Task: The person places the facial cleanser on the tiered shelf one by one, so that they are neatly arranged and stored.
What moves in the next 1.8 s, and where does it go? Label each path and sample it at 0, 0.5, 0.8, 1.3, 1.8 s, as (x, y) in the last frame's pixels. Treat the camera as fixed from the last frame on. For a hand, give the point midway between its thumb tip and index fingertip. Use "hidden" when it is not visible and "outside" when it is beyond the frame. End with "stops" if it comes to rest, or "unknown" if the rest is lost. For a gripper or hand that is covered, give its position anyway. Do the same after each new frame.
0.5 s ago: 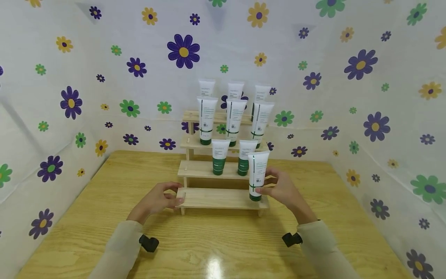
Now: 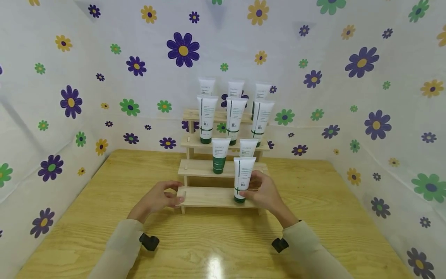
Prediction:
white facial cleanser tube with green cap: (242, 179) (236, 181) (233, 181) (232, 182) hidden
right hand: (242, 183) (236, 185) stops

